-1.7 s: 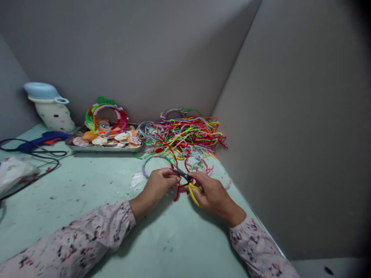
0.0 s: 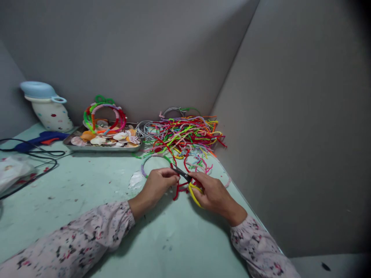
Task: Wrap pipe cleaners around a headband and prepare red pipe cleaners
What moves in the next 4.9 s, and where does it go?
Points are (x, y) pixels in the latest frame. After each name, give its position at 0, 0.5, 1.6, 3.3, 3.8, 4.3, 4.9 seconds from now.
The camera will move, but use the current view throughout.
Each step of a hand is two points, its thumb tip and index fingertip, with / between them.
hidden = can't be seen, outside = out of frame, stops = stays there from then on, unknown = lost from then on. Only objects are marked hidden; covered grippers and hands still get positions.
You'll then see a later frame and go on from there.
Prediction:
scissors with red and yellow handles: (189, 178) (188, 178) (188, 179) (204, 171) (221, 170) (259, 170) (259, 170)
long red pipe cleaner: (175, 162) (176, 162) (176, 163) (174, 163) (182, 165) (189, 166) (190, 166)
left hand: (179, 178)/(181, 178) (179, 179)/(183, 177) (178, 180)/(183, 177) (178, 177)/(178, 174) (182, 178)/(183, 172) (187, 181)/(189, 178) (188, 183)/(189, 180)
right hand: (194, 189)/(188, 176) (193, 190)/(187, 176) (193, 191)/(187, 177) (200, 180)/(196, 168) (220, 175)/(220, 171) (198, 162)/(194, 164) (214, 149)/(217, 144)

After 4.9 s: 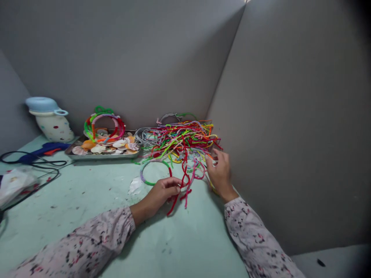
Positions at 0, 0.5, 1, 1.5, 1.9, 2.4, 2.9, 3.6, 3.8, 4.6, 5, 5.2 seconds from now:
long red pipe cleaner: (184, 174) (187, 176) (190, 174) (196, 168) (200, 166) (203, 160) (200, 164) (209, 157) (208, 161) stops
left hand: (182, 190)/(183, 187) (185, 191)/(183, 195) (186, 192)/(182, 200) (187, 194)/(184, 196) (185, 193)/(184, 194) (184, 188)/(183, 192) (181, 184)/(179, 187) (188, 195)/(183, 200) (188, 196)/(183, 202) (189, 201)/(185, 204) (188, 202)/(184, 206) (188, 198)/(183, 206)
right hand: (206, 157)/(209, 151) (185, 173)/(188, 181) (188, 170)/(188, 176) (195, 165)/(194, 171) (199, 165)/(193, 167) (187, 176)/(187, 182) (198, 165)/(195, 166) (201, 162)/(195, 166) (210, 158)/(205, 160) stops

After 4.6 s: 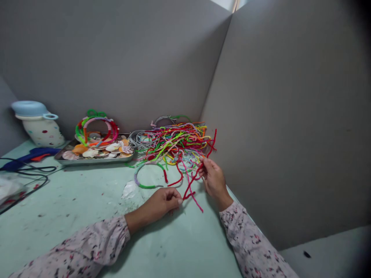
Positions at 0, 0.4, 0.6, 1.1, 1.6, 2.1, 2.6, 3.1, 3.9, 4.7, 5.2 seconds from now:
long red pipe cleaner: (203, 163) (202, 164) (202, 165) (203, 166) (184, 179) (182, 182) (182, 180) (188, 186) (189, 190) (190, 194) (193, 192)
left hand: (183, 201)/(180, 204) (183, 202)/(179, 206) (182, 199)/(178, 206) (184, 197)/(178, 210) (180, 193)/(178, 200) (180, 197)/(177, 201) (179, 196)/(175, 201) (184, 201)/(179, 206) (183, 204)/(178, 208) (186, 209)/(182, 211) (184, 210)/(183, 207)
right hand: (205, 159)/(200, 161) (201, 160)/(198, 163) (203, 160)/(201, 162) (205, 160)/(203, 162) (186, 170)/(182, 174) (182, 174)/(178, 178) (185, 171)/(182, 173) (202, 162)/(199, 165) (208, 158)/(205, 159) (213, 158)/(211, 160) (216, 157)/(214, 160)

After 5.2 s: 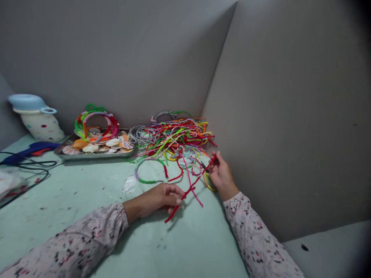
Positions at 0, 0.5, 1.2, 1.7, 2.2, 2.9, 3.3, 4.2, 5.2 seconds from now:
long red pipe cleaner: (193, 185) (187, 170) (197, 161) (197, 161) (199, 160) (182, 165) (197, 159) (228, 136) (216, 158)
green and purple wrapped headband: (150, 158) (150, 158) (150, 158) (150, 158) (150, 158) (152, 158) (154, 159) (173, 157) (168, 199)
left hand: (184, 201)/(184, 199) (180, 189)/(179, 187) (179, 183)/(181, 192) (180, 183)/(180, 192) (178, 182)/(177, 193) (156, 172)/(160, 165) (159, 181)/(158, 174) (172, 159)/(169, 165) (173, 175)/(174, 174)
right hand: (217, 151)/(215, 154) (182, 174)/(181, 178) (193, 162)/(191, 166) (194, 161)/(192, 166) (195, 160)/(192, 164) (181, 170)/(177, 175) (195, 160)/(191, 165) (201, 160)/(197, 159) (187, 167)/(185, 167)

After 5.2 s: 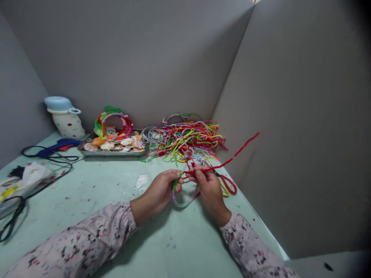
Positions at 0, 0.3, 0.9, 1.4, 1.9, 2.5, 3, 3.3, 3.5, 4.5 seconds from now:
long red pipe cleaner: (227, 162) (233, 165) (232, 168) (232, 169) (241, 202) (242, 210) (241, 184) (242, 183) (237, 177) (236, 171)
green and purple wrapped headband: (176, 201) (176, 201) (174, 195) (174, 194) (174, 196) (174, 196) (176, 194) (178, 193) (178, 192) (181, 191)
right hand: (197, 170)/(194, 170) (196, 171)/(194, 170) (194, 172)/(191, 173) (194, 175)/(191, 174) (187, 180)/(189, 173) (187, 177)/(186, 175) stops

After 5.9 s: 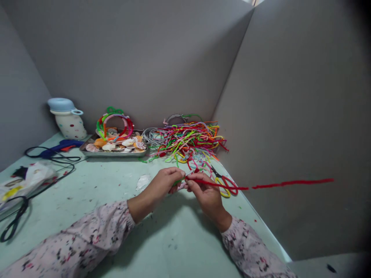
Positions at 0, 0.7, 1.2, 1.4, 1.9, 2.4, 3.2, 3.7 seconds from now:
long red pipe cleaner: (251, 188) (234, 176) (233, 175) (236, 175) (237, 177) (237, 177) (235, 176) (248, 187)

